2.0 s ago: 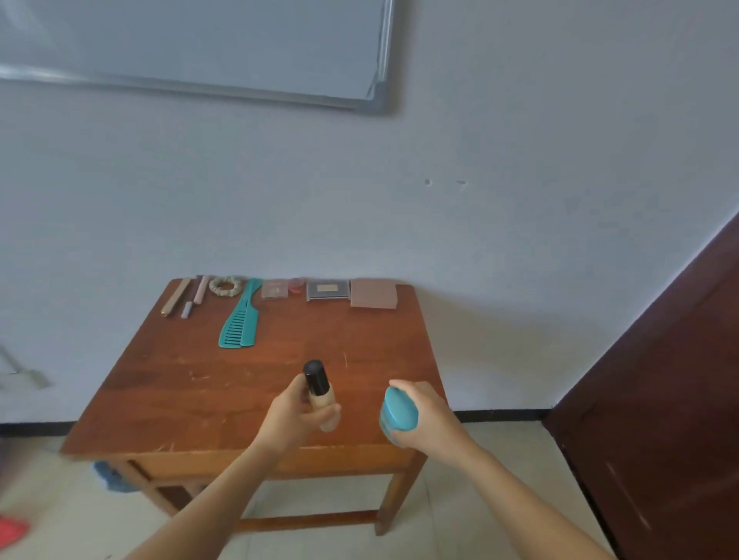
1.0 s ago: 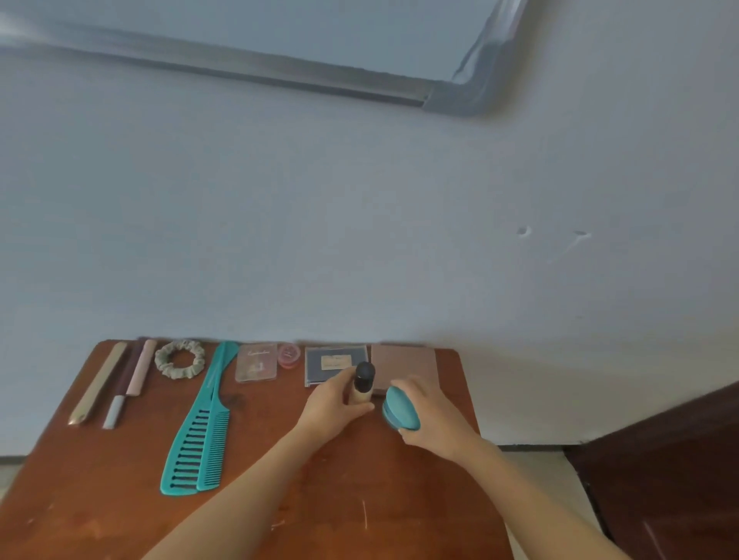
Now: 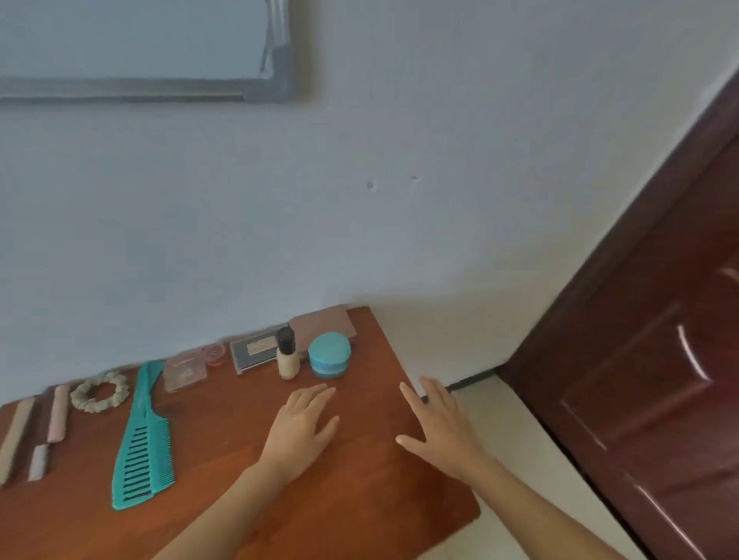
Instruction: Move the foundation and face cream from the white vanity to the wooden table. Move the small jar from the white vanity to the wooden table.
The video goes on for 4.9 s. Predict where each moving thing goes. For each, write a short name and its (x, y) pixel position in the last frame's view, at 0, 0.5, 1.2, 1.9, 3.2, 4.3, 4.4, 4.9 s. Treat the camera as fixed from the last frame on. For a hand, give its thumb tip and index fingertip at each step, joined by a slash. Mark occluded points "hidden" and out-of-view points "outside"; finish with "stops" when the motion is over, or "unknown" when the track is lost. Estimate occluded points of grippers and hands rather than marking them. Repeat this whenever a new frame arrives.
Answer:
left hand: (338, 407)/(335, 375) outside unknown
right hand: (396, 429)/(403, 374) outside unknown

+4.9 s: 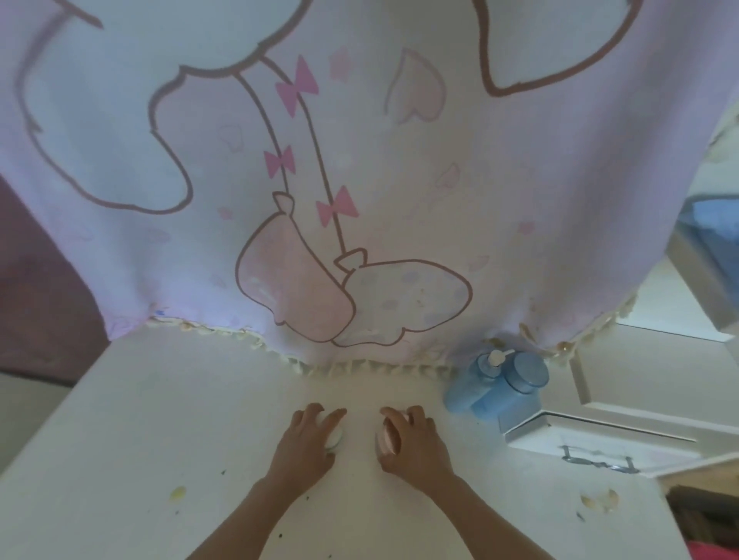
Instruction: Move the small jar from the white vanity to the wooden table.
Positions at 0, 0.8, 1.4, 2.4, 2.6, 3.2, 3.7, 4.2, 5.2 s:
small white-lidded jar: (331, 434) outside hidden hidden hidden hidden hidden hidden hidden
pink-lidded clear jar: (391, 436) outside hidden hidden hidden hidden hidden hidden hidden
left hand: (332, 462)/(347, 405) outside unknown
right hand: (379, 454)/(381, 404) outside/(184, 546) unknown

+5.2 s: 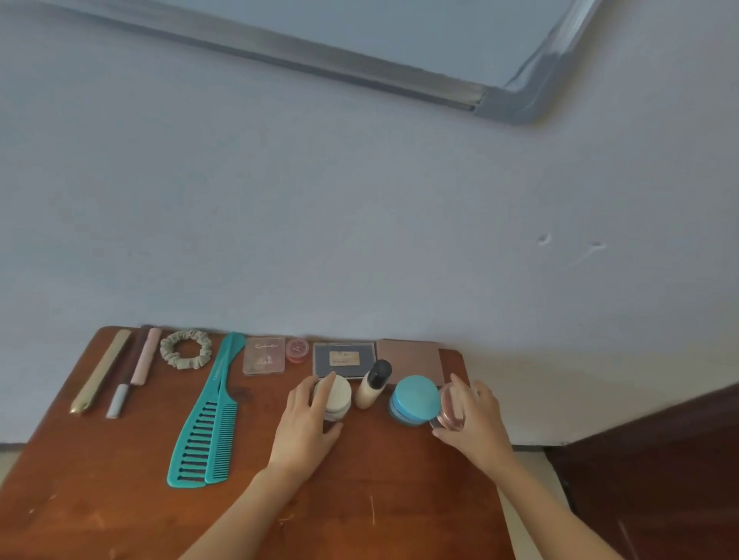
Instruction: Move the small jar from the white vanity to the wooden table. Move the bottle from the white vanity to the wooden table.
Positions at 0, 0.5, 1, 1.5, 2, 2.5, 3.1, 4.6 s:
left hand: (341, 425)/(333, 371) (445, 469)/(436, 435) outside unknown
right hand: (431, 425)/(451, 369) (522, 534)/(559, 481) unknown

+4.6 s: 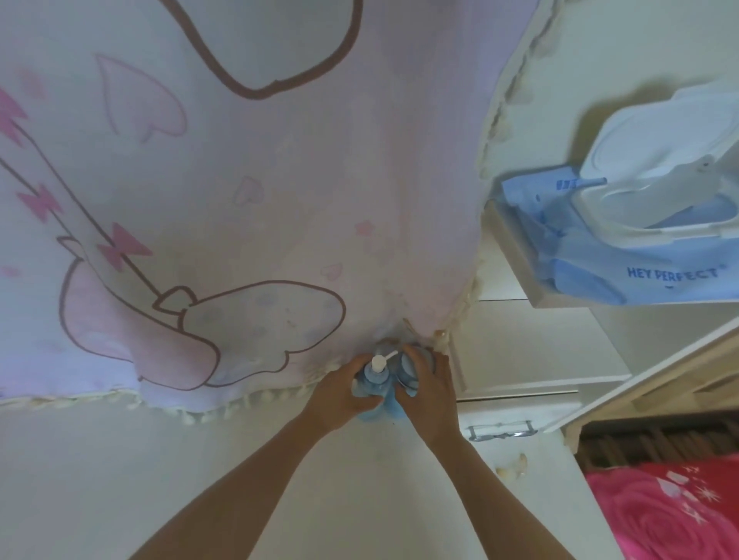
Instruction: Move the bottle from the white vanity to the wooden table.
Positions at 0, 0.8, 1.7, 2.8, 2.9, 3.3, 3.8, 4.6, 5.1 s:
blue pump bottle: (373, 386) (303, 425) outside hidden hidden hidden hidden hidden hidden
blue bottle with round cap: (408, 376) (385, 413) outside hidden hidden hidden hidden hidden hidden
left hand: (385, 400)/(383, 362) (319, 437)/(306, 395) outside unknown
right hand: (390, 383)/(403, 347) (364, 417)/(374, 367) outside unknown

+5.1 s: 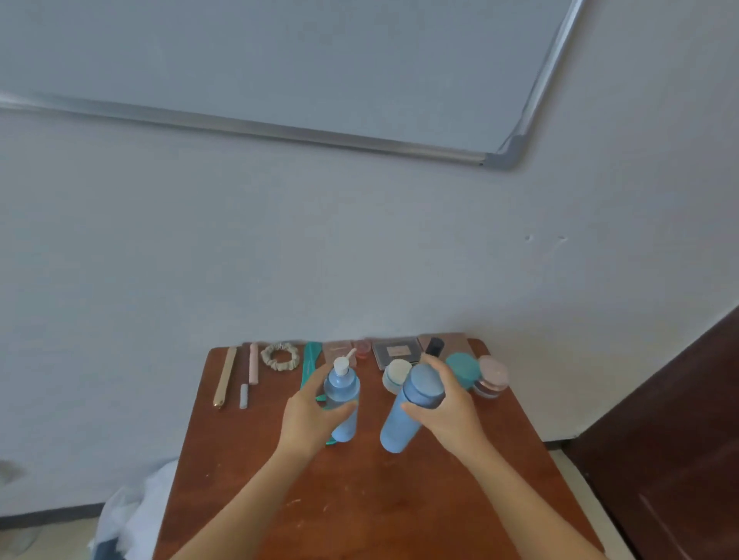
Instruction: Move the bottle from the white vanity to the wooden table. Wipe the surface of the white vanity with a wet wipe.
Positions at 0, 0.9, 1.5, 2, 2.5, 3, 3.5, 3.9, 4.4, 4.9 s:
blue pump bottle: (342, 401) (349, 361) (346, 357) (346, 357) (346, 357) hidden hidden hidden hidden hidden
blue bottle with round cap: (410, 408) (383, 358) (383, 354) (383, 354) (383, 354) hidden hidden hidden hidden hidden
left hand: (351, 403)/(340, 367) (361, 357)/(349, 324) (333, 423)/(314, 389) (382, 443)/(378, 401) outside/(393, 531) unknown
right hand: (402, 403)/(418, 354) (380, 354)/(385, 310) (405, 417)/(415, 370) (446, 466)/(460, 427) outside unknown

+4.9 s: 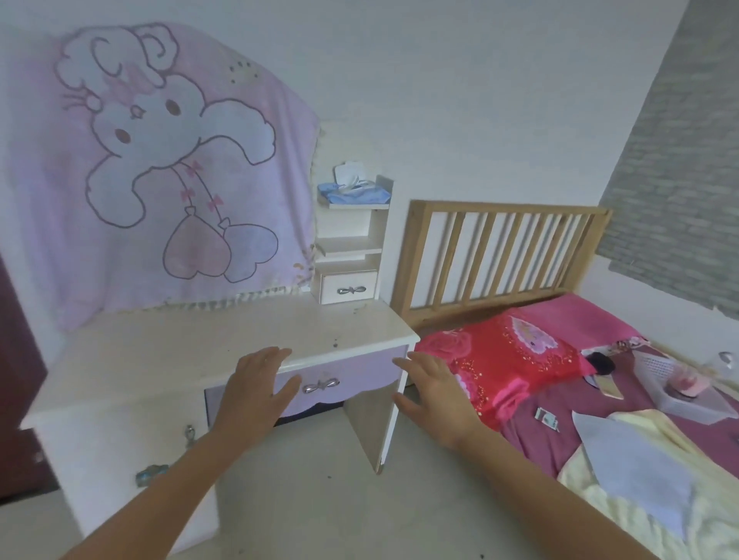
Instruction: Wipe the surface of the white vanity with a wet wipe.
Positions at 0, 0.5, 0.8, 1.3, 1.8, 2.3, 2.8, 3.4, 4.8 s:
white wet wipe: hidden (354, 183) (354, 183) (354, 183) (350, 189) (347, 190) (359, 177) (364, 163) (380, 248)
left hand: (297, 372)/(288, 348) (336, 273)/(326, 268) (349, 239)/(338, 237) (349, 191)/(337, 190) (350, 189)/(337, 190) (342, 197)/(335, 202) (342, 197)/(337, 201) (340, 197)/(335, 202) (373, 257)/(374, 253)
right hand: (388, 389)/(390, 351) (394, 288)/(397, 278) (396, 236)/(394, 228) (373, 180)/(370, 188) (357, 191)/(360, 196) (354, 192)/(358, 198) (367, 163)/(367, 166) (380, 135)/(381, 137) (381, 231)/(376, 221)

